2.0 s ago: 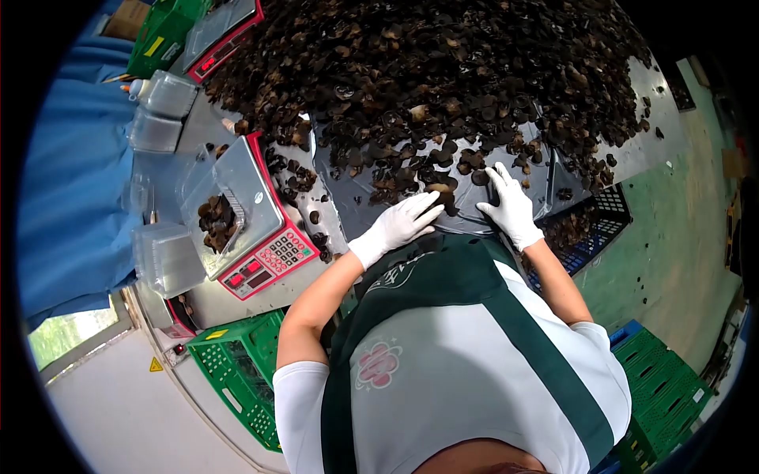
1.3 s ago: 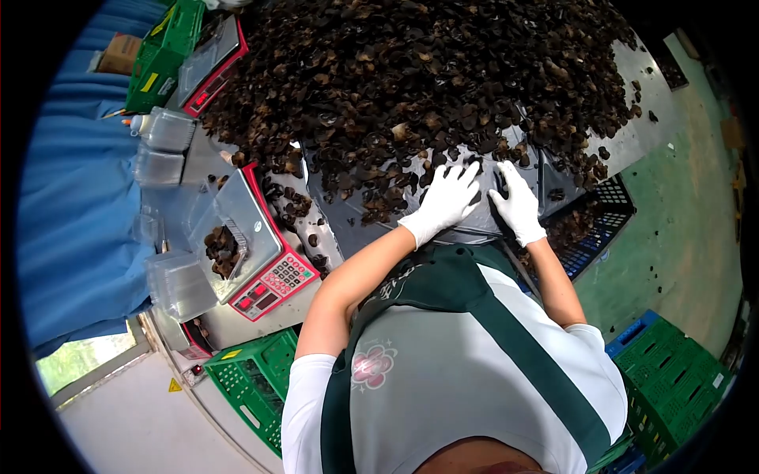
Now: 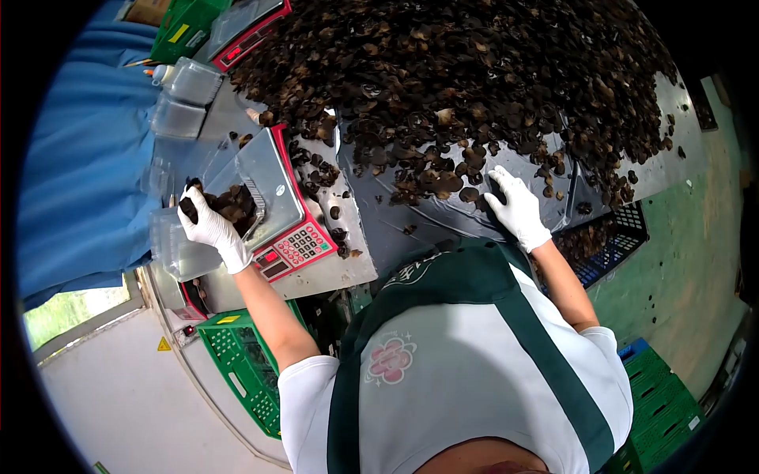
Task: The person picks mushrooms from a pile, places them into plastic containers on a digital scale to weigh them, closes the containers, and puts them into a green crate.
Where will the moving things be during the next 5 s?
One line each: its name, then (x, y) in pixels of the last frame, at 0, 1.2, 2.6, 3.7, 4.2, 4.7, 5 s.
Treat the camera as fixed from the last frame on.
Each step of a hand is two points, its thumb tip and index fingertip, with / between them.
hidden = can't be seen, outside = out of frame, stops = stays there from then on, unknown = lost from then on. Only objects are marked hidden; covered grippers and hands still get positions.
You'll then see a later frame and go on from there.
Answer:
small handful of dark mushrooms: hidden (469, 171) (231, 221) hidden hidden hidden hidden
few dark mushroom pieces: hidden hidden hidden (380, 122) (349, 125) (206, 207) (198, 216)
left hand: (193, 187)/(191, 186) (456, 188)/(454, 184) (235, 231)/(226, 225) (199, 235)/(200, 229) (200, 223)/(198, 217) (201, 225)/(199, 219) (199, 238)/(195, 218)
right hand: (488, 196)/(492, 172) (473, 175)/(472, 167) (240, 222)/(228, 210) (380, 131)/(381, 120) (348, 126)/(347, 118) (204, 209)/(208, 198) (192, 209)/(194, 204)

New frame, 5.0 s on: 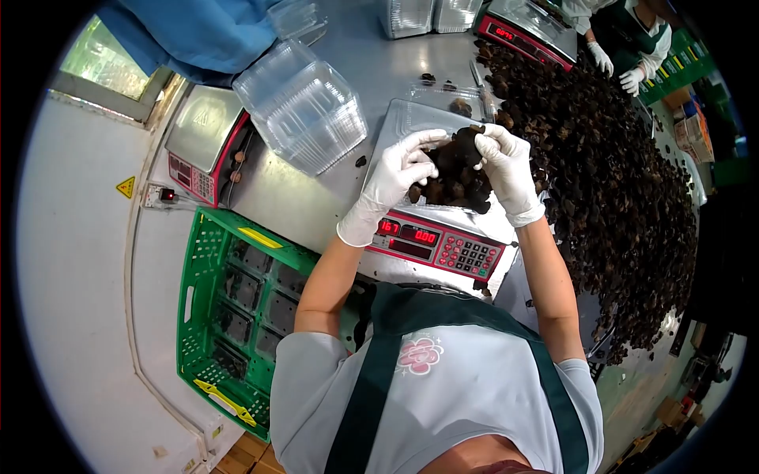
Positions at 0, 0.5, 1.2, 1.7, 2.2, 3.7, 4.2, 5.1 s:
left hand: (429, 161)/(438, 136) (453, 137)/(457, 134) (418, 152)/(416, 140) (387, 136)/(385, 126) (409, 102)/(405, 95) (412, 180)/(416, 166) (411, 170)/(410, 169) (403, 202)/(403, 197)
right hand: (476, 139)/(473, 134) (475, 148)/(475, 142) (501, 195)/(506, 187) (582, 234)/(580, 229) (609, 358)/(615, 365) (503, 205)/(503, 201) (519, 190)/(508, 190) (495, 207)/(493, 207)

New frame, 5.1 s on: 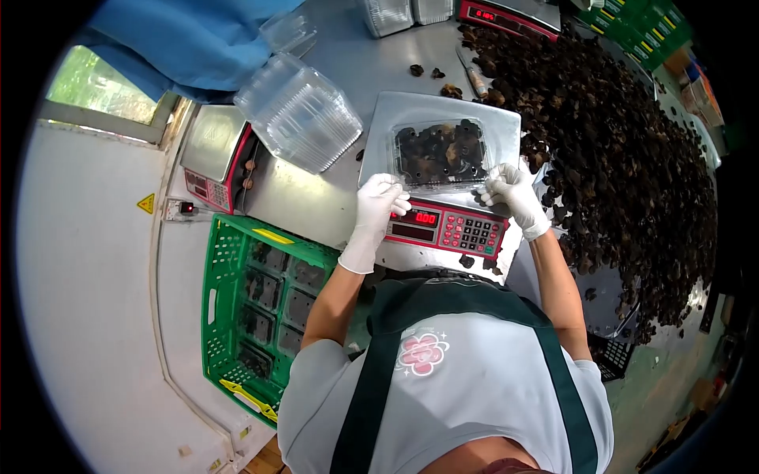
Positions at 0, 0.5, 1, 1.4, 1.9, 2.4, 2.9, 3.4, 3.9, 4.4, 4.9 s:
clear plastic clamshell container: (440, 153) (437, 238) (394, 267) (322, 282) (290, 375) hidden hidden hidden hidden hidden hidden
clear plastic clamshell container: hidden hidden hidden hidden hidden hidden (306, 114) (312, 112) (438, 148) (449, 157) (449, 157)
left hand: (397, 185)/(397, 181) (377, 200)/(376, 194) (346, 252)/(326, 240) (293, 305)/(305, 272) (274, 371)/(285, 380) (251, 232)/(239, 222) (308, 130)/(302, 125) (304, 126)/(290, 129) (427, 177)/(425, 175) (571, 198)/(567, 161) (613, 205)/(616, 170)
right hand: (488, 180)/(487, 179) (496, 203)/(496, 206) (444, 220)/(436, 226) (391, 296)/(385, 279) (420, 269)/(419, 261) (469, 292)/(467, 280) (471, 271)/(467, 255) (566, 274)/(568, 271) (615, 267)/(621, 262) (638, 202)/(647, 193) (620, 200)/(630, 189)

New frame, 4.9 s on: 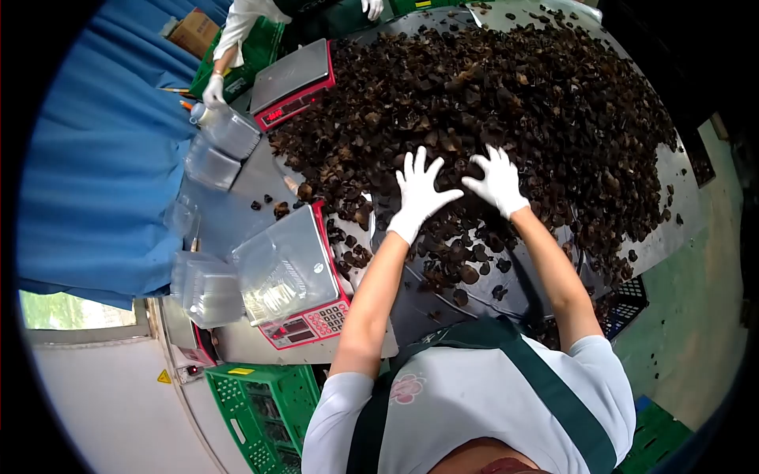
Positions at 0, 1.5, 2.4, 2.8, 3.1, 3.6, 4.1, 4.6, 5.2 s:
dark mushroom cluster: hidden hidden hidden hidden (486, 251) (491, 257) (483, 265) (482, 267) (479, 273)
left hand: (458, 196)/(438, 159) (440, 304)/(439, 292) (452, 294)/(453, 284) (441, 286)/(441, 275) (430, 276)/(429, 263) (441, 275)/(439, 260) (473, 271)/(469, 250) (475, 279)/(464, 247) (479, 276)/(475, 268)
right hand: (467, 182)/(474, 158) (503, 282)/(511, 263) (500, 243)/(499, 233) (510, 246)/(511, 242) (494, 251)/(492, 237) (500, 264)/(496, 249) (497, 271)/(484, 257) (494, 277)/(484, 260) (491, 280)/(482, 274)

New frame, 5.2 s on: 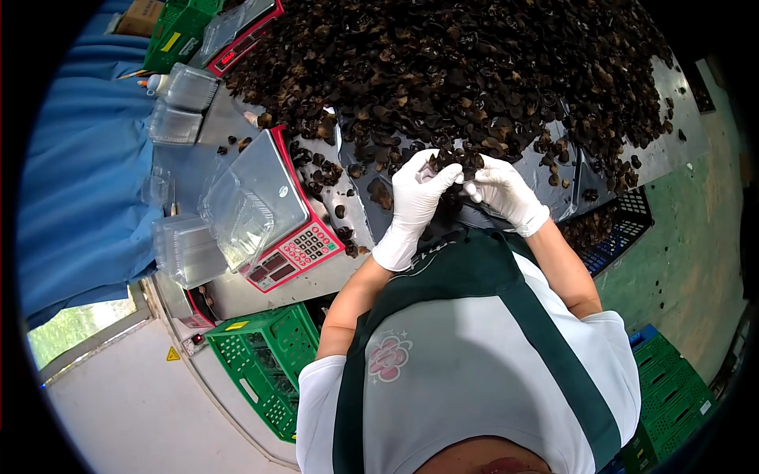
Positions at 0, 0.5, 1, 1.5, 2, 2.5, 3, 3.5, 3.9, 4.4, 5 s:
dark mushroom cluster: (458, 164) (478, 167) hidden hidden hidden hidden hidden hidden hidden hidden hidden
left hand: (457, 166)/(451, 158) (443, 161)/(443, 149) (422, 212)/(391, 164) (430, 237)/(432, 217) (424, 242)/(416, 191) (450, 211)/(448, 156) (452, 205)/(461, 160) (445, 208)/(444, 168) (433, 222)/(422, 171) (439, 234)/(437, 173) (456, 219)/(480, 191)
right hand: (474, 173)/(463, 166) (488, 167)/(478, 159) (583, 178)/(592, 164) (480, 227)/(478, 202) (516, 205)/(528, 152) (493, 211)/(512, 159) (483, 211)/(487, 148) (505, 190)/(507, 183) (596, 232)/(595, 221) (493, 221)/(501, 156) (480, 224)/(483, 179)

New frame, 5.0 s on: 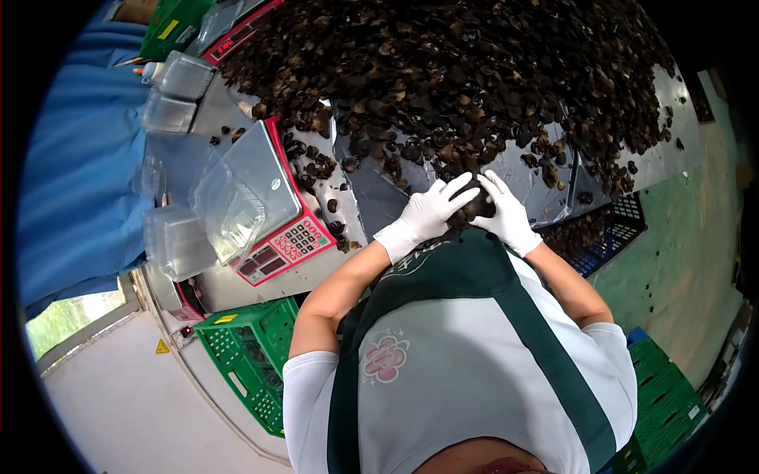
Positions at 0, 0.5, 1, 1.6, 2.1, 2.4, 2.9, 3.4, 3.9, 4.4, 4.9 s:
large handful of dark mushrooms: (471, 201) (473, 170) (212, 198) (236, 211) (248, 212) stops
handful of dark mushrooms: hidden hidden hidden hidden hidden (479, 210) (484, 212) (493, 201) (481, 202) (355, 154) (243, 204)
left hand: (450, 217)/(475, 189) (464, 182)/(483, 141) (231, 210)/(205, 173) (233, 215)/(222, 189) (318, 197)/(310, 166) (462, 203)/(447, 139) (448, 228)/(461, 205) (487, 222)/(510, 185) (489, 203)/(497, 188) (375, 139)/(361, 126) (245, 203)/(233, 192)
right hand: (474, 223)/(479, 178) (478, 179)/(472, 142) (229, 197)/(212, 183) (317, 97)/(312, 85) (467, 207)/(466, 183) (506, 209)/(512, 172) (497, 230)/(512, 188) (499, 208)/(491, 163) (525, 180)/(526, 161) (473, 135)/(464, 115) (463, 176)/(461, 145)

